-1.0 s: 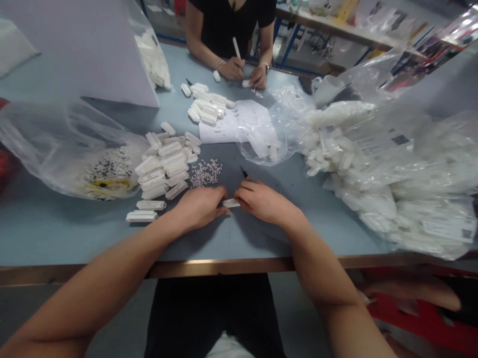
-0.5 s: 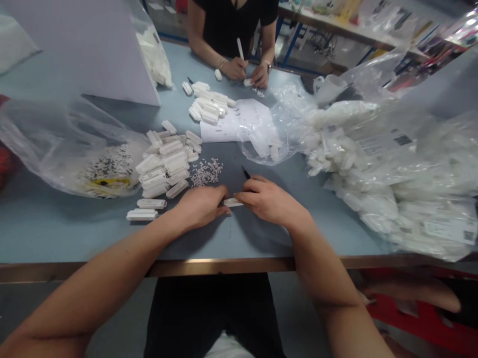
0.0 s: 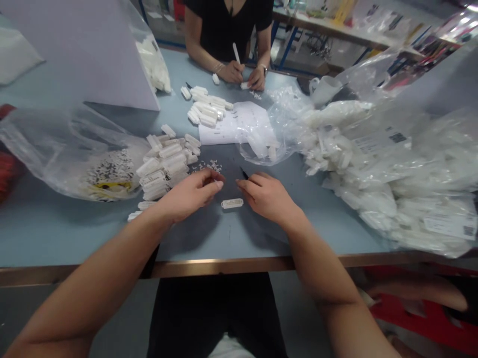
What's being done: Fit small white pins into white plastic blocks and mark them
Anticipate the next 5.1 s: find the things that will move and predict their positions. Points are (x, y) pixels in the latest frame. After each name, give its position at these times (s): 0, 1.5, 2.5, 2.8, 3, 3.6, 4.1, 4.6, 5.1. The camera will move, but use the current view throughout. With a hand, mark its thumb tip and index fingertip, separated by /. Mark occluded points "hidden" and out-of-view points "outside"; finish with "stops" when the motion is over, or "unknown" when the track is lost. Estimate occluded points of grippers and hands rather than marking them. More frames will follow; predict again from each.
left hand: (222, 190)/(224, 185) (229, 197)/(224, 192) (224, 183)/(222, 185) (215, 184)/(221, 176) (219, 182)/(226, 177) (225, 191)/(235, 180) (231, 185)/(228, 190) (233, 187)/(229, 191) (235, 189)/(229, 193)
right hand: (246, 188)/(238, 184) (242, 197)/(239, 199) (247, 193)/(237, 190) (241, 189)/(231, 184) (236, 189)/(226, 185) (229, 190)/(226, 192) (235, 187)/(230, 186) (237, 189)/(230, 189) (236, 189)/(232, 192)

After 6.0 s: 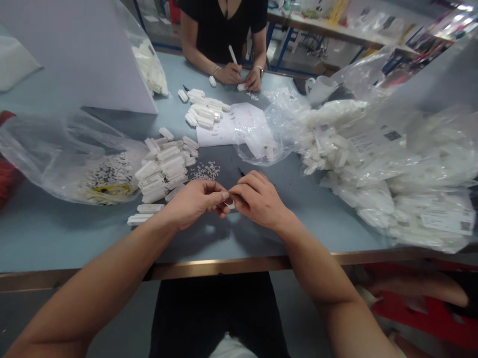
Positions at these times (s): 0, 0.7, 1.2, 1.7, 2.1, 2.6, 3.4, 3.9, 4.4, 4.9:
left hand: (232, 194)/(229, 200) (228, 200)/(225, 195) (229, 206)/(227, 199) (228, 207)/(225, 204) (229, 198)/(222, 196) (210, 168)/(228, 174) (229, 183)/(229, 191) (230, 187)/(226, 192) stops
right hand: (236, 192)/(233, 196) (242, 198)/(244, 204) (239, 199)/(240, 203) (244, 200)/(241, 201) (244, 199)/(237, 198) (226, 192)/(221, 188) (234, 188)/(229, 189) stops

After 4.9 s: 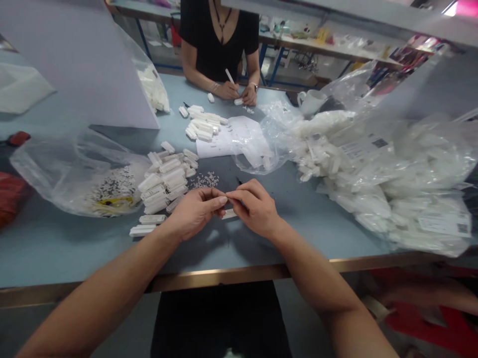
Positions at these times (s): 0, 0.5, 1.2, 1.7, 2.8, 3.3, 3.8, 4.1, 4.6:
left hand: (230, 198)/(225, 202) (230, 201)/(227, 205) (228, 214)/(223, 209) (227, 217)/(224, 212) (228, 217)/(225, 213) (215, 201)/(220, 190) (225, 198)/(232, 192) (223, 200)/(231, 190) (222, 197)/(228, 189)
right hand: (234, 198)/(226, 198) (236, 199)/(232, 204) (242, 208)/(244, 212) (242, 208)/(245, 212) (242, 215)/(243, 217) (240, 200)/(231, 195) (225, 202)/(225, 204) stops

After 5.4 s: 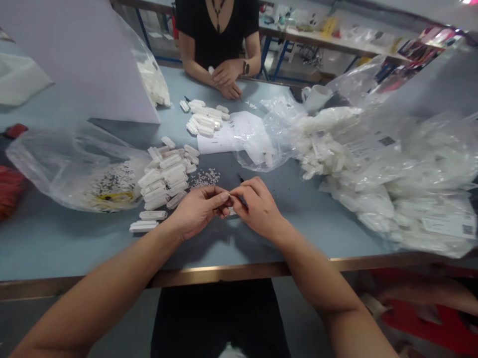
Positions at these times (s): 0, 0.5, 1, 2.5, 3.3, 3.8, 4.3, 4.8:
left hand: (232, 194)/(228, 200) (226, 192)/(225, 199) (231, 217)/(227, 208) (211, 175)/(229, 180) (231, 194)/(224, 201) (231, 198)/(228, 204) (224, 220)/(219, 210) (226, 219)/(222, 212)
right hand: (235, 197)/(232, 198) (245, 198)/(241, 201) (243, 205)/(244, 211) (224, 201)/(222, 202) (234, 198)/(229, 196) (237, 199)/(232, 201) (234, 209)/(234, 213) (230, 213)/(234, 216)

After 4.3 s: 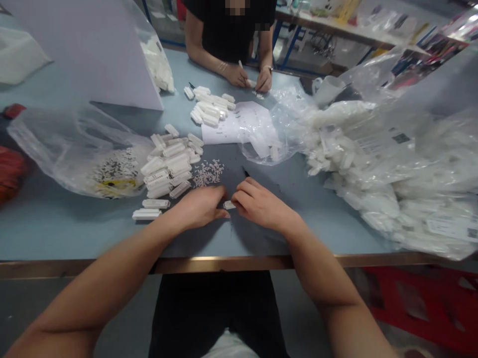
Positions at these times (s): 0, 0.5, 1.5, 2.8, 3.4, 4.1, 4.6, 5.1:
left hand: (226, 211)/(222, 202) (228, 210)/(225, 203) (228, 190)/(226, 185) (228, 210)/(224, 203) (229, 209)/(224, 203) (229, 209)/(224, 203) (217, 188)/(216, 185) (208, 183)/(216, 179)
right hand: (238, 201)/(237, 205) (233, 205)/(237, 208) (243, 193)/(232, 188) (235, 197)/(232, 200) (238, 200)/(231, 201) (241, 203)/(232, 202) (246, 190)/(236, 185) (244, 189)/(235, 185)

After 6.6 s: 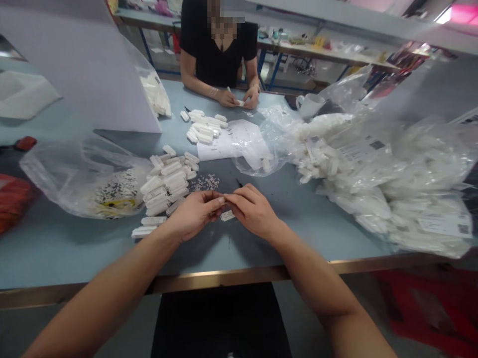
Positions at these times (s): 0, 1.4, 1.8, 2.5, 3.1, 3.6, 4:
left hand: (227, 199)/(223, 204) (228, 197)/(222, 206) (224, 216)/(221, 211) (226, 221)/(222, 217) (213, 202)/(217, 192) (221, 200)/(222, 193) (226, 203)/(229, 199)
right hand: (232, 202)/(222, 200) (236, 201)/(229, 203) (234, 213)/(233, 217) (235, 215)/(231, 216) (238, 202)/(228, 199) (230, 202)/(225, 202) (230, 202)/(228, 205)

